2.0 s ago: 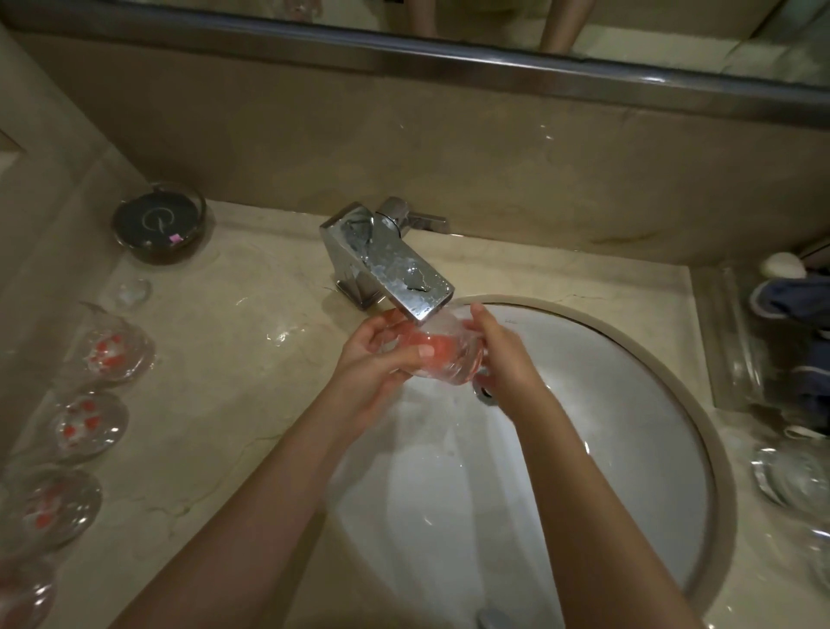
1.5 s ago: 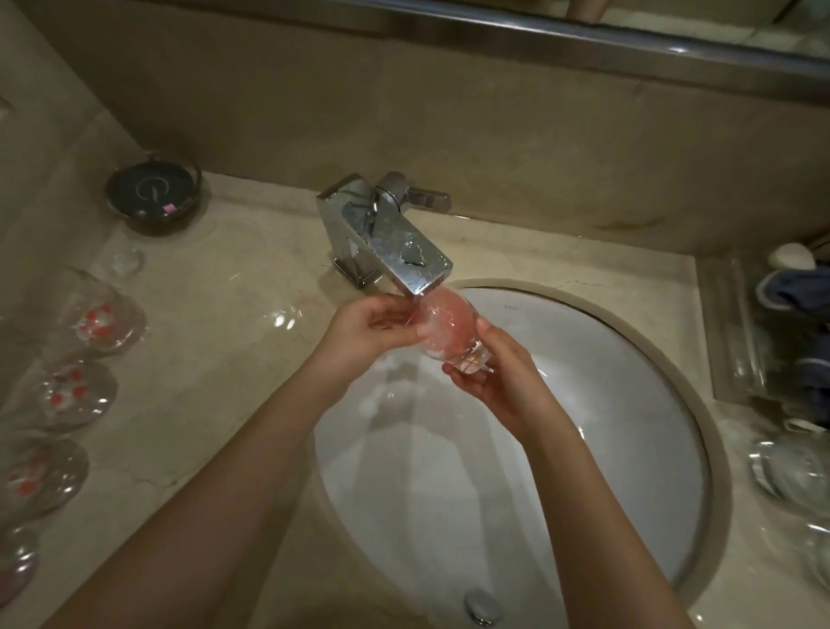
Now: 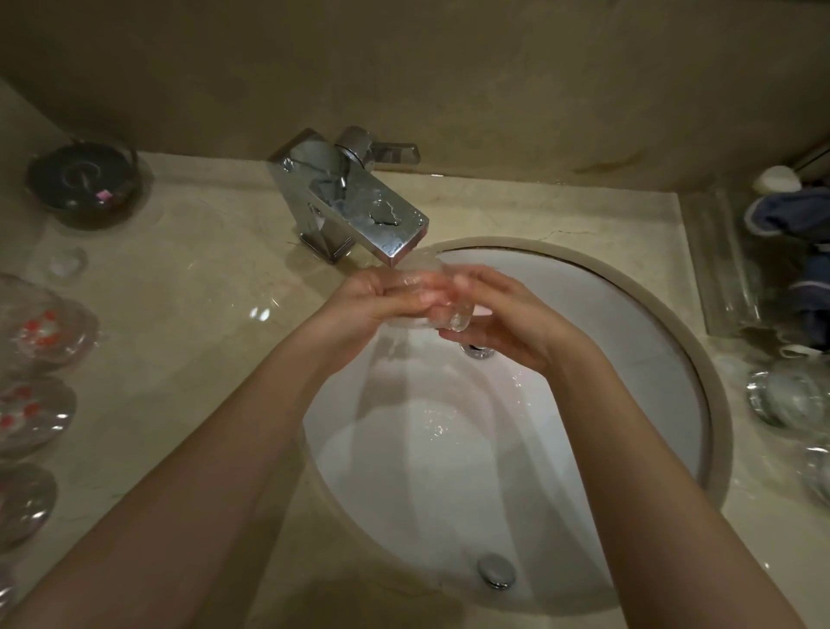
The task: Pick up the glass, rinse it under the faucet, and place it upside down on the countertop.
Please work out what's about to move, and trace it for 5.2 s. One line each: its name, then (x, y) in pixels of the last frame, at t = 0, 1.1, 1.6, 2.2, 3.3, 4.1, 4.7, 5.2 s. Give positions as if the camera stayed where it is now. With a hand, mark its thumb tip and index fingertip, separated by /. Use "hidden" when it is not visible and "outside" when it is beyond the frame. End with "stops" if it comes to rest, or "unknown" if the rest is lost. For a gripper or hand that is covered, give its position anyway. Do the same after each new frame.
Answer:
clear drinking glass: (428, 296) (426, 291) (425, 300) (432, 314) (432, 299) (411, 303) (408, 322) (408, 318)
left hand: (434, 300)/(448, 281) (446, 287)/(455, 286) (450, 284)/(458, 302) (457, 306)/(463, 317) (452, 330)/(454, 324) (436, 301)/(410, 273) (394, 292)/(402, 284) (394, 290)/(405, 282)
right hand: (446, 278)/(432, 279) (466, 262)/(448, 284) (474, 286)/(441, 296) (483, 299)/(458, 301) (459, 286)/(424, 304) (453, 285)/(424, 295) (410, 299)/(412, 304) (401, 305)/(400, 299)

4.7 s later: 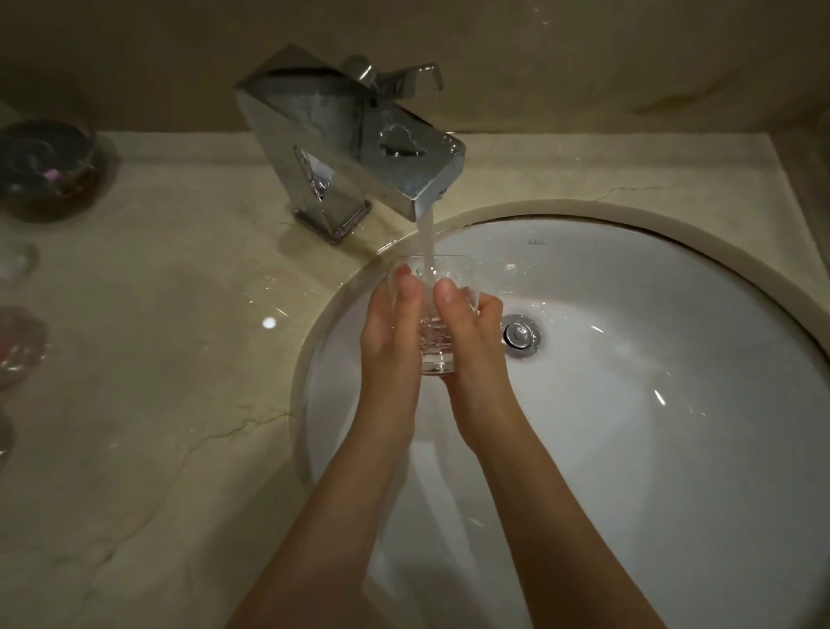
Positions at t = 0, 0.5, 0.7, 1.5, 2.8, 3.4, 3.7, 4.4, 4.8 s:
clear drinking glass: (434, 311) (434, 306) (426, 302) (439, 294) (430, 321) (408, 333) (406, 330) (395, 340) (439, 421)
chrome faucet lever: (409, 80) (409, 80) (409, 80) (409, 80) (409, 80) (409, 80) (391, 78) (398, 94) (398, 94)
left hand: (415, 270)/(423, 267) (415, 267)/(428, 263) (428, 264)/(421, 257) (411, 255)/(428, 253) (457, 294)/(448, 292) (454, 306)/(407, 278) (463, 314)/(404, 278) (418, 295)/(397, 295) (437, 325)/(465, 399)
right hand: (436, 278)/(437, 292) (426, 286)/(422, 285) (447, 280)/(428, 284) (449, 285)/(433, 281) (459, 258)/(413, 292) (479, 51)/(488, 44) (393, 45)/(421, 33) (452, 122)/(467, 106) (450, 348)/(442, 404)

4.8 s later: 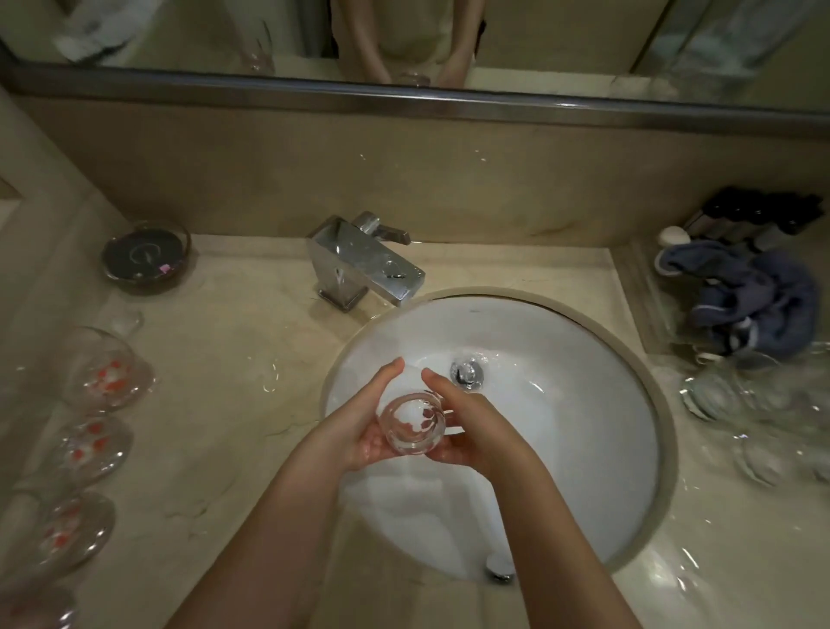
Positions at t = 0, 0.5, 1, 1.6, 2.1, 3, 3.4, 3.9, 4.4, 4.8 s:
clear drinking glass: (412, 418) (544, 460) outside outside outside outside hidden hidden hidden hidden
left hand: (411, 362)/(428, 406) (558, 399)/(555, 447) outside outside outside outside (695, 551)/(668, 446) (230, 582)/(233, 465) outside/(12, 570) outside
right hand: (419, 374)/(414, 409) (563, 417)/(540, 450) outside outside outside outside (764, 542)/(712, 452) (287, 567)/(251, 479) outside/(3, 578) outside

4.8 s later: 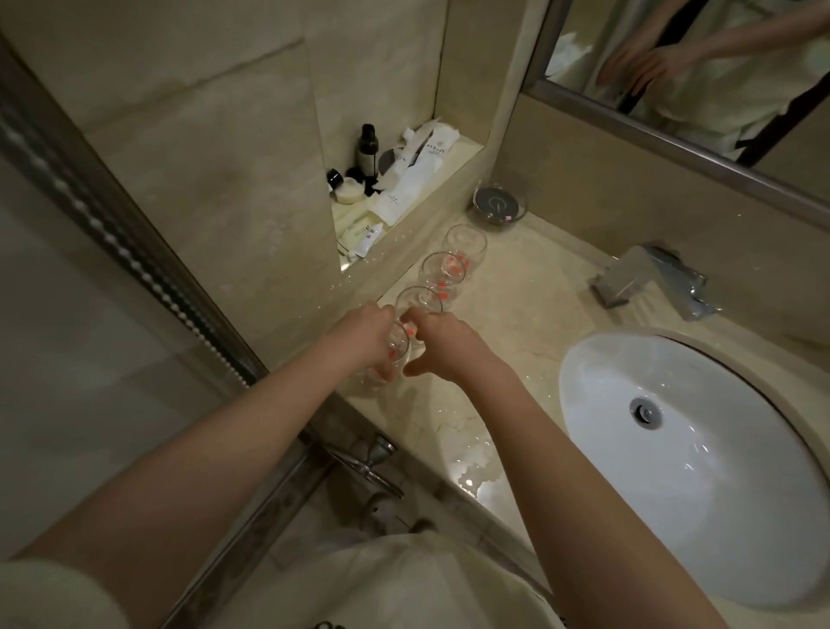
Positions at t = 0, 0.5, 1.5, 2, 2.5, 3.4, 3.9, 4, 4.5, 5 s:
clear drinking glass: (385, 354) (408, 377) (680, 355) (700, 339) (699, 347) (706, 351) (708, 350) (710, 348) (706, 353) (704, 352)
left hand: (393, 379)/(389, 323) (410, 408)/(415, 347) (665, 375)/(633, 336) (668, 355)/(645, 332) (673, 361)/(646, 339) (683, 363)/(689, 363) (694, 366)/(701, 362) (689, 360)/(707, 350) (690, 372)/(672, 369) (683, 368)/(681, 369)
right hand: (407, 369)/(404, 317) (423, 388)/(423, 336) (733, 295)/(725, 289) (694, 270)/(685, 265) (696, 341)/(650, 356) (689, 347)/(652, 361) (694, 352)/(663, 351) (689, 351)/(666, 346) (685, 362)/(658, 354) (689, 355)/(653, 358)

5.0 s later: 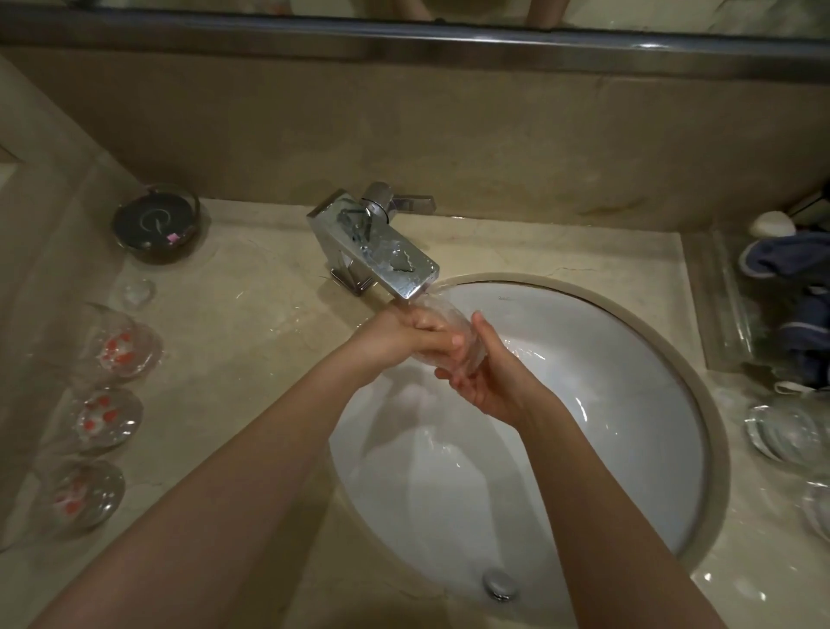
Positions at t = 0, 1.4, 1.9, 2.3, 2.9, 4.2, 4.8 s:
clear drinking glass: (447, 335) (444, 334) (446, 334) (446, 344) (427, 356) (418, 345) (415, 347)
left hand: (456, 345)/(456, 345) (459, 338)/(464, 317) (454, 350)/(472, 336) (462, 353)/(455, 350) (447, 331)/(414, 312) (410, 318)/(408, 327) (408, 316)/(414, 327)
right hand: (466, 314)/(432, 335) (459, 318)/(441, 325) (470, 312)/(425, 333) (458, 321)/(431, 335) (437, 314)/(436, 342) (419, 311)/(412, 339) (426, 321)/(394, 342)

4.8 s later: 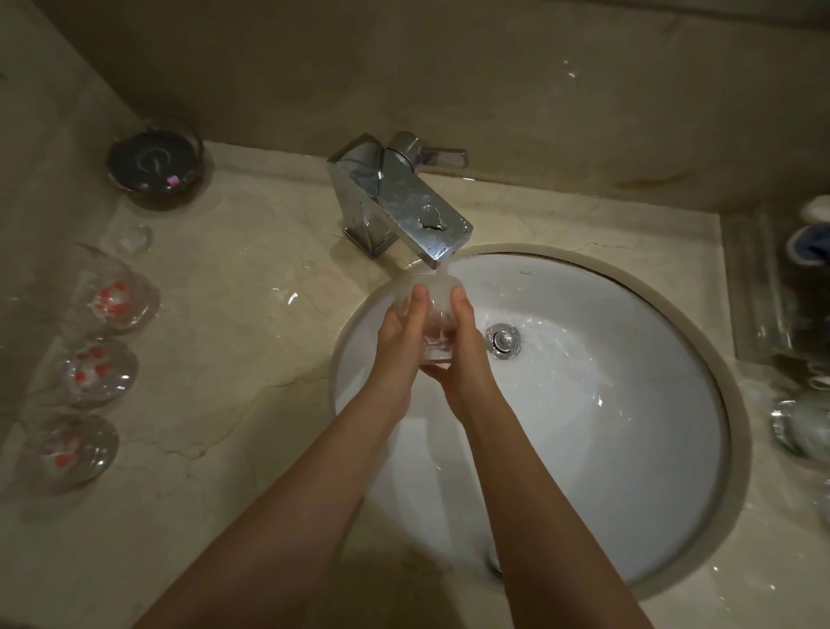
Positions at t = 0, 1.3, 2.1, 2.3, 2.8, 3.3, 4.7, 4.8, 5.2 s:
clear drinking glass: (432, 316) (433, 320) (428, 339) (427, 342) (435, 341) (462, 426) outside outside outside
left hand: (429, 282)/(430, 296) (435, 285)/(452, 306) (451, 327)/(439, 320) (450, 323)/(433, 319) (448, 312)/(424, 308) (476, 368)/(469, 396) outside outside outside
right hand: (447, 289)/(409, 311) (433, 283)/(411, 315) (457, 161)/(476, 145) (445, 167)/(464, 146) (455, 232)/(466, 210) (459, 376)/(453, 409) outside outside outside

